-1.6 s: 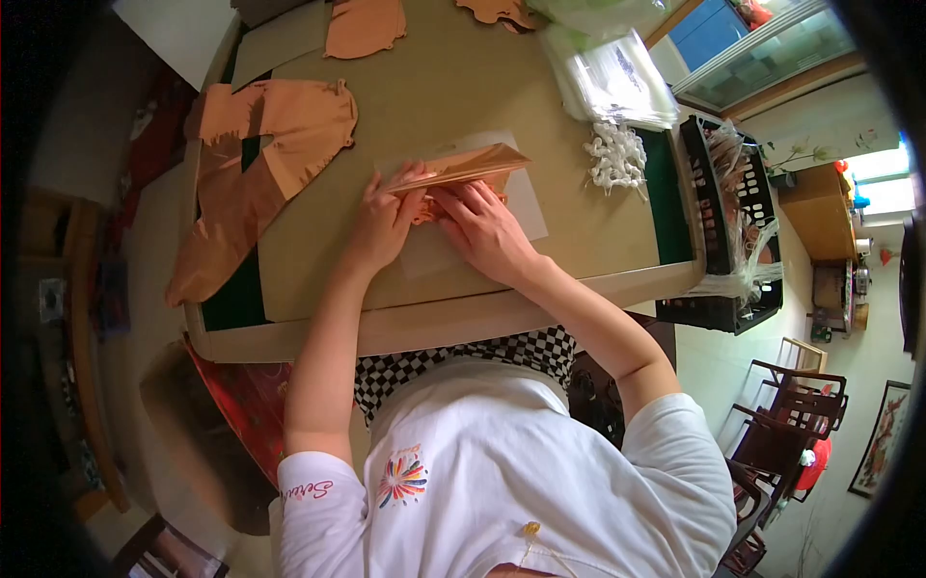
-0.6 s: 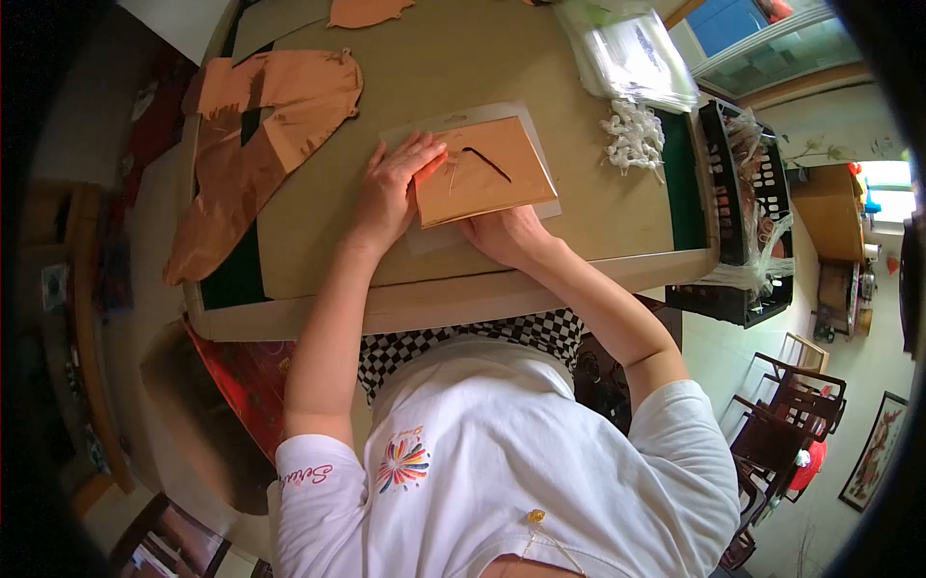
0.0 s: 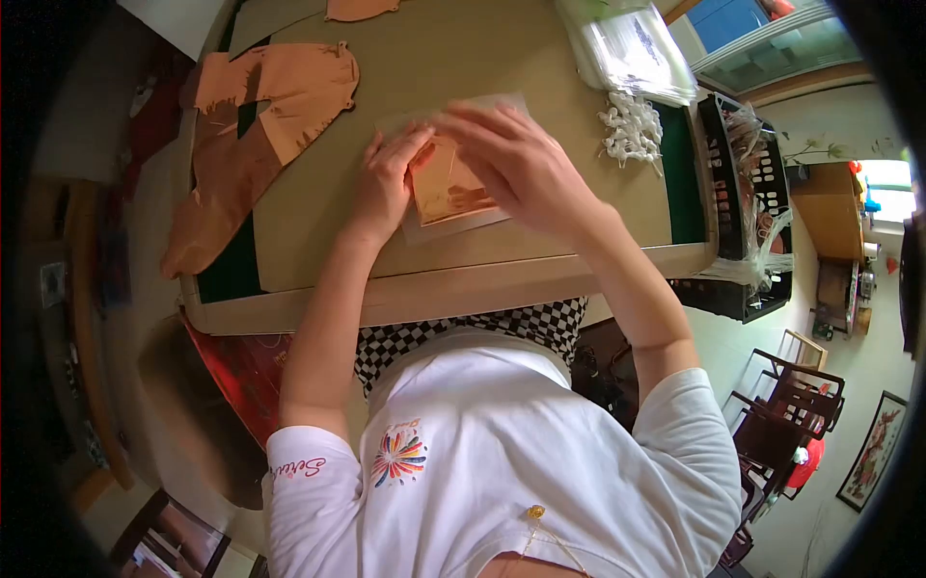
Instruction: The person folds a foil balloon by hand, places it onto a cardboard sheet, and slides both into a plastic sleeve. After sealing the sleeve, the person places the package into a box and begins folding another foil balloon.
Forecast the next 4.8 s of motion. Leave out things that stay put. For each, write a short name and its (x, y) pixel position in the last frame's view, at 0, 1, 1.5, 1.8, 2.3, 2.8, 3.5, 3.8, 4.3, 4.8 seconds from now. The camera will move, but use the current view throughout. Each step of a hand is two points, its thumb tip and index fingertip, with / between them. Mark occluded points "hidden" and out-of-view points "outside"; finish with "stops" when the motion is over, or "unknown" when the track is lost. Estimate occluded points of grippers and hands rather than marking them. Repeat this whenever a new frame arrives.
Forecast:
folded rose-gold foil balloon: (454, 181) (455, 172) (454, 172) (456, 175) (459, 170) (449, 169) (480, 162) stops
clear plastic sleeve with printed text: hidden hidden hidden hidden hidden hidden (625, 42) (632, 47) (540, 58) (475, 58)
left hand: (411, 159)/(430, 129) (403, 160)/(399, 157) (403, 152)/(398, 143) (416, 184)/(411, 151) (447, 182)/(423, 132) (438, 180)/(397, 136) (476, 173)/(441, 120) (477, 170)/(442, 117) (478, 170)/(462, 117) (476, 171)/(461, 118)
right hand: (462, 173)/(440, 128) (443, 177)/(424, 142) unknown

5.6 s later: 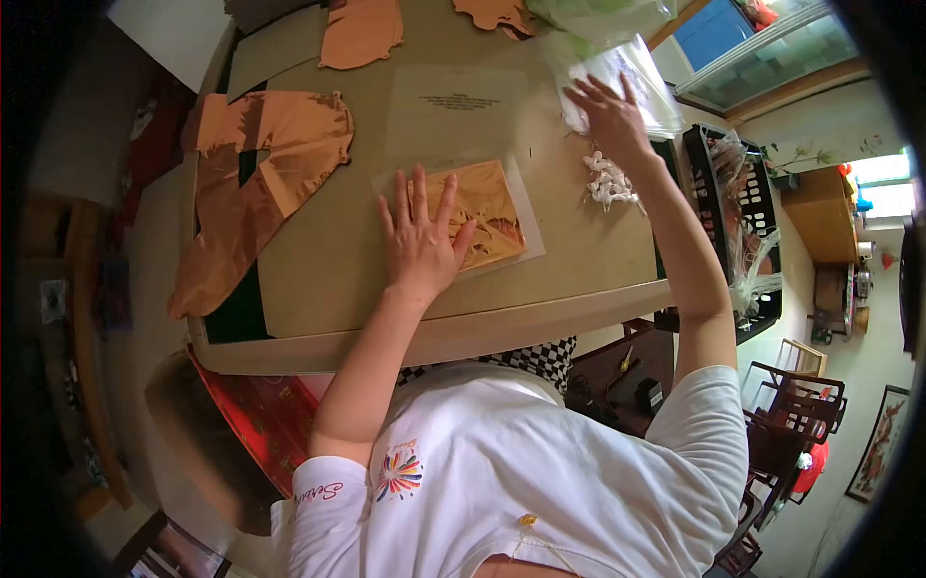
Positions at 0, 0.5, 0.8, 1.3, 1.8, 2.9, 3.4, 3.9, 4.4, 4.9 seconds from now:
folded rose-gold foil balloon: (469, 217) (469, 218) (470, 217) (471, 218) hidden (475, 233) (560, 264) (484, 251) (486, 252) (485, 235)
cardboard backing sheet: (463, 215) (463, 215) (463, 215) (464, 217) (463, 216) (470, 241) (552, 264) (479, 252) (482, 254) (480, 236)
clear plastic sleeve with printed text: (457, 113) (457, 113) (457, 113) (457, 113) (457, 113) (461, 123) (434, 132) (445, 143) (441, 143) (452, 147)
right hand: (591, 111)/(565, 89) (649, 120)/(633, 100) (545, 194)/(541, 185) (589, 227)/(581, 219) (586, 218)/(572, 217) (515, 216)/(527, 219) (608, 251)/(612, 256) (525, 238)/(538, 205) (526, 236)/(538, 201) (521, 216)/(535, 176)

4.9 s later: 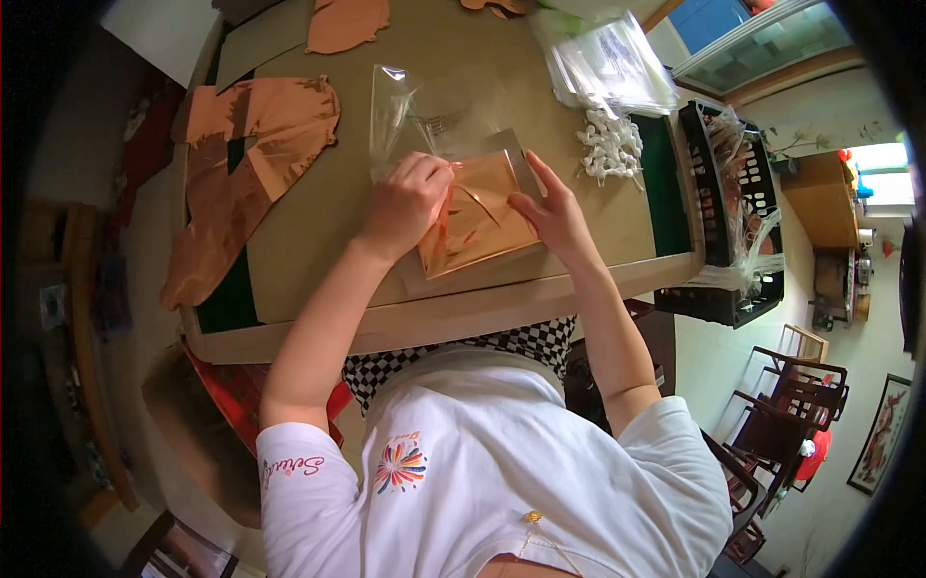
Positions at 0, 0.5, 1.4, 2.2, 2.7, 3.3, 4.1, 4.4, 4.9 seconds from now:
folded rose-gold foil balloon: (476, 212) (471, 211) (434, 157) (446, 129) (430, 159) (437, 147) (444, 141) stops
cardboard backing sheet: (472, 214) (470, 213) (417, 166) (442, 149) (430, 167) (437, 156) stops
clear plastic sleeve with printed text: (438, 123) (426, 123) (426, 117) (446, 142) (428, 168) (436, 156) stops
left hand: (443, 183)/(445, 176) (437, 186)/(439, 176) (400, 147)/(389, 134) (446, 192)/(458, 184) (404, 241)/(407, 198) (421, 209)/(436, 174) (415, 164)/(434, 152) (409, 153)/(434, 140) (430, 168)/(435, 156)
right hand: (513, 192)/(526, 151) (539, 267)/(516, 213) (481, 202)/(452, 176) (464, 195)/(462, 176) (464, 236)/(447, 214) (470, 232)/(457, 200) (455, 229)/(450, 203) (455, 223)/(447, 204) (590, 178)/(594, 177)

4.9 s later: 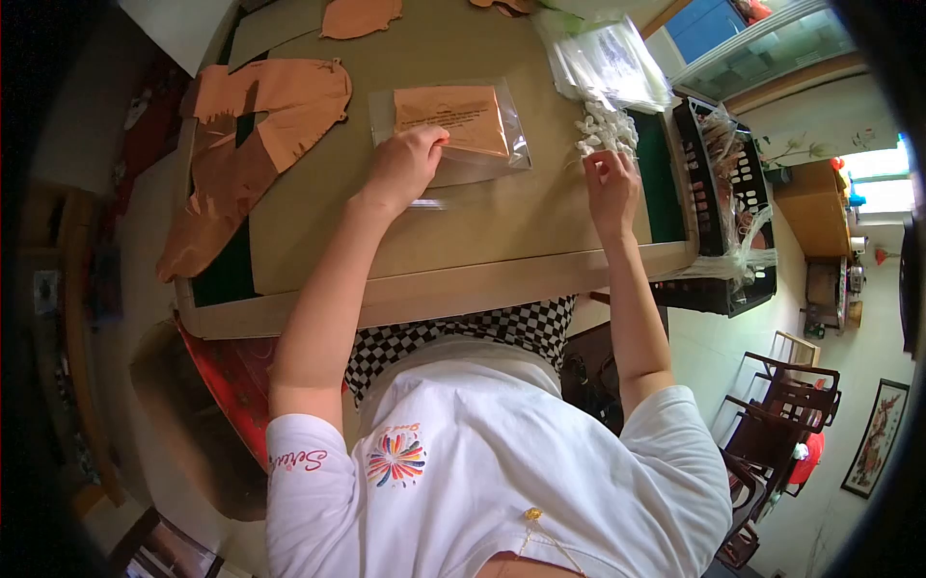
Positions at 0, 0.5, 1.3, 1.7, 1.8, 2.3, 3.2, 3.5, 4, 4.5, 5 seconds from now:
small white ribbon bundle: (592, 149) (462, 163) hidden hidden hidden hidden hidden hidden hidden hidden hidden
thin white plastic straw: hidden hidden hidden (666, 178) (647, 165) (432, 196) (446, 192) (457, 189) (464, 180) (466, 179) (438, 208)
left hand: (437, 146)/(441, 135) (435, 146)/(438, 136) (449, 180)/(459, 146) (449, 183)/(466, 146) (451, 182)/(465, 139) (403, 201)/(397, 153) (401, 190)/(403, 168) stops
right hand: (589, 162)/(593, 162) (468, 213)/(458, 185) (664, 182)/(665, 174) (672, 193)/(678, 193) (655, 184)/(657, 183) (458, 213)/(463, 210) (463, 207)/(435, 167) (480, 207)/(447, 168) (466, 214)/(430, 174) (479, 205)/(452, 171) (461, 223)/(471, 221)

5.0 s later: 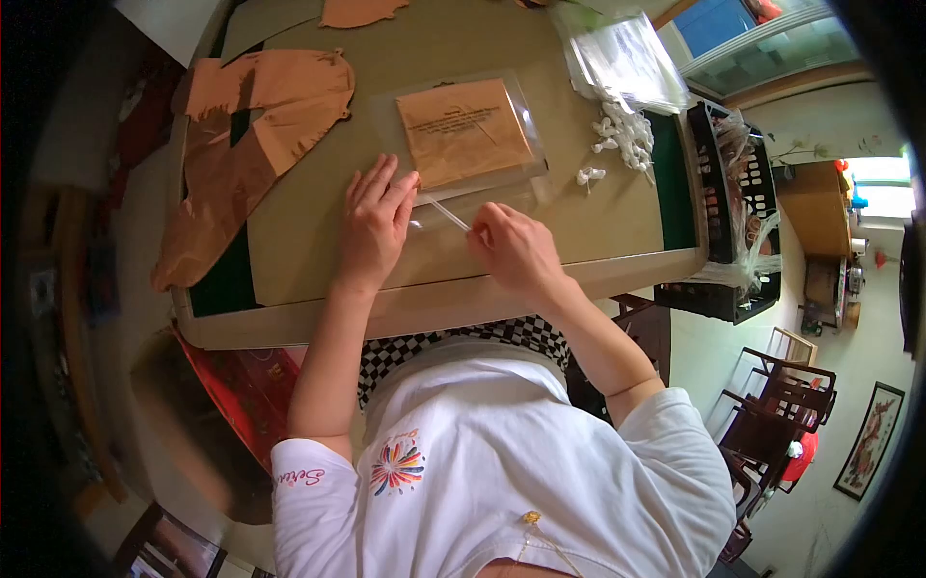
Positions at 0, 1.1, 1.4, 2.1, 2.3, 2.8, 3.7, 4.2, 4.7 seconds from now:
thin white plastic straw: (450, 215) (486, 128) (486, 128) (486, 128) hidden hidden hidden hidden hidden
left hand: (413, 191)/(412, 175) (419, 211)/(399, 168) (413, 204)/(396, 159) (433, 226)/(433, 179) (423, 237)/(425, 188) (415, 221)/(422, 182) (531, 211)/(527, 208) (527, 203)/(534, 190) (537, 206)/(536, 198)
right hand: (475, 232)/(485, 230) (468, 240)/(448, 222) (469, 240)/(447, 222) (488, 225)/(469, 196) (507, 225)/(489, 195) (553, 194)/(559, 192) (546, 191)/(545, 193) (556, 169)/(562, 167) (544, 188)/(543, 196)

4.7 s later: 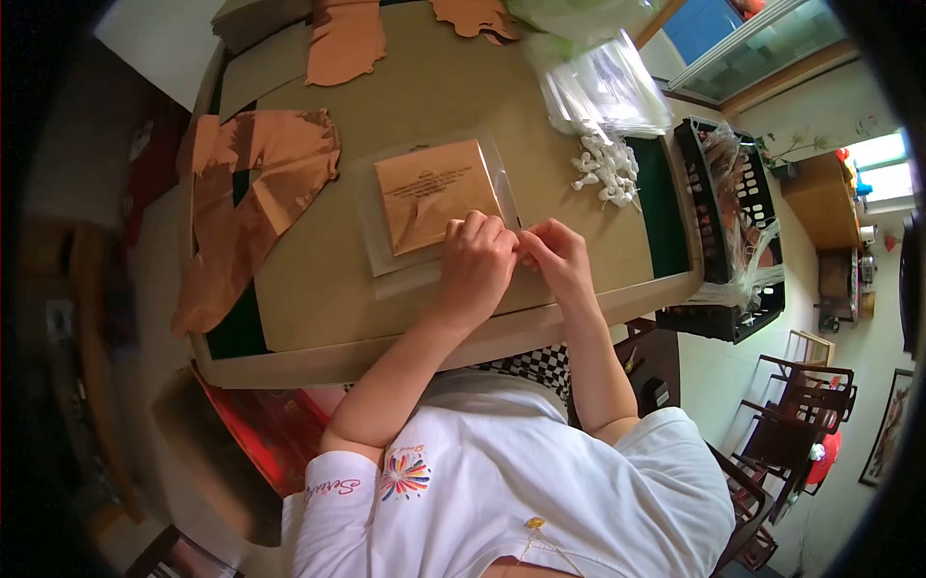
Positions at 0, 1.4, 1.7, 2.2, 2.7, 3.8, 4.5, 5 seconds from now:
folded rose-gold foil balloon: (437, 195) (465, 180) (464, 181) (461, 195) (460, 218) (463, 215) (469, 215) (367, 219)
cardboard backing sheet: (435, 201) (458, 184) (457, 184) (458, 198) (456, 220) (462, 218) (464, 219) (366, 214)
clear plastic sleeve with printed text: (435, 201) (458, 187) (457, 187) (458, 198) (456, 220) (462, 218) (464, 219) (366, 214)
left hand: (515, 253)/(512, 246) (125, 241)/(133, 213) (145, 255)/(144, 246) (429, 293)/(431, 252) (416, 300)/(408, 286) (401, 268)/(397, 258) (426, 182)/(424, 162) (353, 168)/(341, 166)
right hand: (522, 233)/(522, 241) (538, 233)/(541, 242) (537, 230)/(542, 228) (533, 265)/(525, 246) (528, 257)/(532, 252) (455, 313)/(437, 290) (531, 275)/(526, 241) (543, 268)/(544, 233)

